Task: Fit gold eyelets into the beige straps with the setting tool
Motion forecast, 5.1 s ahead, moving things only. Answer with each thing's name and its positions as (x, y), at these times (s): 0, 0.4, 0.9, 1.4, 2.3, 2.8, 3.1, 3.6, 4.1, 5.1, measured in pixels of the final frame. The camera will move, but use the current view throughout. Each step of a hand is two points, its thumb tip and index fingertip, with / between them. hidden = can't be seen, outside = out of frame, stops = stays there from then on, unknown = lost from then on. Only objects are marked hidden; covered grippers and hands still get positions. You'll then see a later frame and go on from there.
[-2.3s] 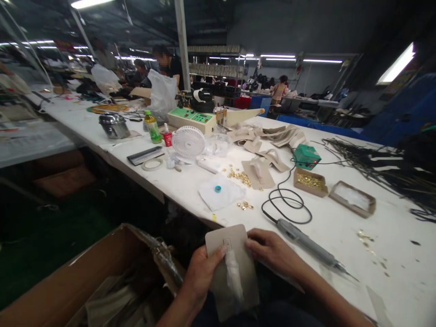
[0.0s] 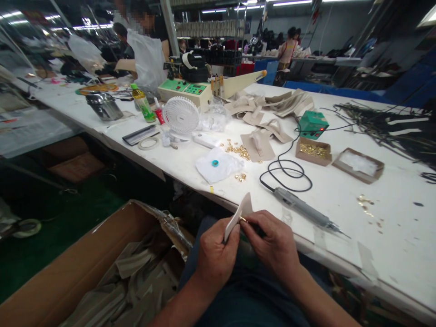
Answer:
beige panel with strap handle: (238, 221) (236, 215) (243, 213) (256, 241) (258, 246) (259, 246) (261, 238) (266, 229) (269, 222) (268, 217)
gold eyelet fitting: (243, 220) (237, 214) (242, 210) hidden hidden hidden hidden hidden hidden hidden
left hand: (238, 227)/(243, 221) (238, 226)/(240, 217) (258, 246)/(248, 214) (258, 208)/(252, 198) (263, 210)/(263, 203) (262, 206)/(262, 188) (267, 206)/(269, 203) (268, 205)/(266, 201) (270, 205)/(266, 200) (266, 205)/(261, 199)
right hand: (245, 221)/(243, 224) (242, 227)/(237, 216) (246, 224)/(242, 213) (269, 209)/(257, 210) (271, 210)/(273, 214) (273, 210)/(273, 211) (272, 203)/(275, 209) (382, 226)/(374, 230) (385, 213)/(381, 215) (381, 216)/(373, 218)

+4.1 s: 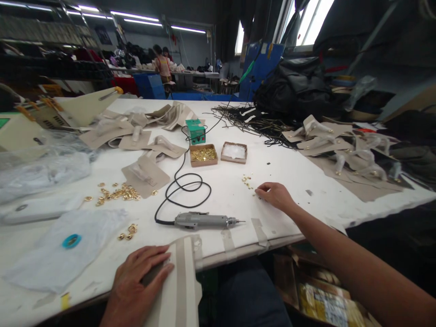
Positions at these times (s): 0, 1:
beige panel with strap handle: (177, 289) (178, 278)

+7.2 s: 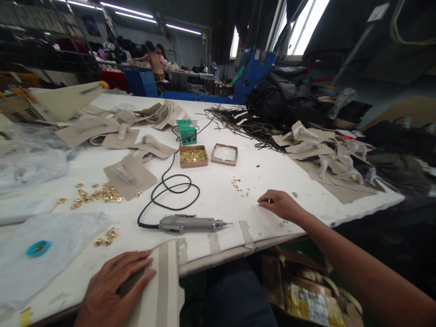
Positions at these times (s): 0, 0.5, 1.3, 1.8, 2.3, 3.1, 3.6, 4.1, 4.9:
right hand: (260, 204)/(257, 205) (263, 211)/(261, 214) (264, 205)/(263, 208) (251, 188)/(251, 188) (247, 187)/(249, 188) (251, 185)/(251, 187) (248, 194)/(247, 197) (248, 194)/(248, 195) (259, 207)/(258, 209)

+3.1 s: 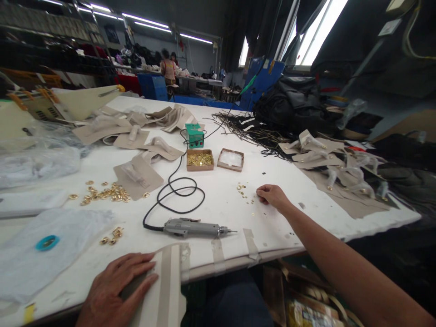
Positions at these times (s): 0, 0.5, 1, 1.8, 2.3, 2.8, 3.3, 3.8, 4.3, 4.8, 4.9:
beige panel with strap handle: (163, 290) (163, 291) (163, 292) (162, 295) (163, 294) (161, 298) (163, 299) (160, 281) outside outside outside
tiny gold fastener: hidden hidden hidden hidden hidden hidden (255, 208) (234, 225) (201, 250) (145, 291) (143, 290)
left hand: (153, 279)/(152, 264) (154, 278)/(153, 264) (155, 278)/(154, 264) (154, 278)/(153, 264) (154, 279)/(153, 264) (154, 278)/(153, 264) (154, 279)/(153, 265) (145, 286)/(145, 278) (145, 293)/(148, 282) (151, 292)/(150, 279) (151, 292)/(150, 279)
right hand: (258, 192)/(257, 194) (254, 201)/(254, 204) (254, 201)/(254, 202) (266, 216)/(264, 217) (254, 202)/(254, 205) (255, 202)/(255, 204) (257, 208)/(257, 212) (255, 212)/(255, 217) (255, 212)/(257, 214) (147, 287)/(156, 296) (144, 285)/(152, 294)

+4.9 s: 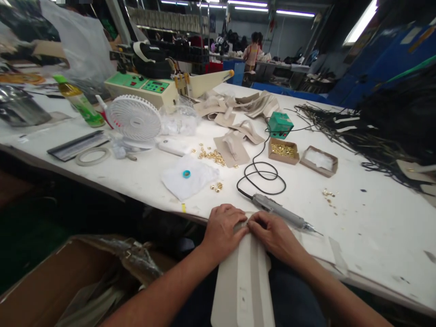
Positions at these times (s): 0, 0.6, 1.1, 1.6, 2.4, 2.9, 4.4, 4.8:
beige panel with strap handle: (243, 275) (243, 277) (248, 276) (243, 277) (245, 273) (243, 274) (246, 275) (261, 270)
grey corded electric screwdriver: (281, 212) (281, 212) (281, 212) (281, 212) (303, 190) (287, 189) (287, 189) (275, 203)
left hand: (248, 229)/(248, 221) (250, 231)/(247, 224) (249, 233)/(246, 225) (249, 229)/(248, 223) (249, 228)/(249, 221) (250, 228)/(250, 221) (249, 230)/(249, 222) (247, 231)/(246, 209)
right hand: (250, 222)/(251, 230) (247, 226)/(252, 232) (248, 227)/(255, 233) (251, 219)/(251, 225) (291, 188)/(287, 195) (256, 193)/(262, 203) (266, 195)/(261, 199) (282, 210)/(281, 199)

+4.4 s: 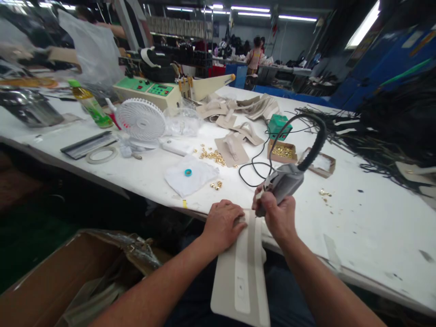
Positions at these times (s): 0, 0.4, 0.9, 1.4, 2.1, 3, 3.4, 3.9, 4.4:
beige panel with strap handle: (242, 267) (256, 263) (248, 270) (237, 279) (199, 255) (207, 267) (208, 264) (233, 249) (241, 250)
grey corded electric screwdriver: (279, 185) (271, 201) (283, 211) stops
gold eyelet fitting: hidden hidden hidden hidden hidden (217, 190) (226, 200) (235, 235) (245, 242)
left hand: (246, 226)/(246, 218) (243, 226)/(243, 206) (224, 243)/(218, 233) (221, 301)/(202, 245) (190, 237)/(199, 235) (199, 248)/(205, 242) (204, 245)/(209, 238) (229, 250)/(230, 238) (242, 261)/(239, 241)
right hand: (259, 190)/(256, 195) (277, 207)/(277, 198) (279, 271)/(277, 246) (241, 245)/(235, 240) (219, 189)/(216, 187) (220, 191)/(217, 192) (228, 201)/(225, 202) (239, 240)/(236, 241) (251, 247)/(247, 250)

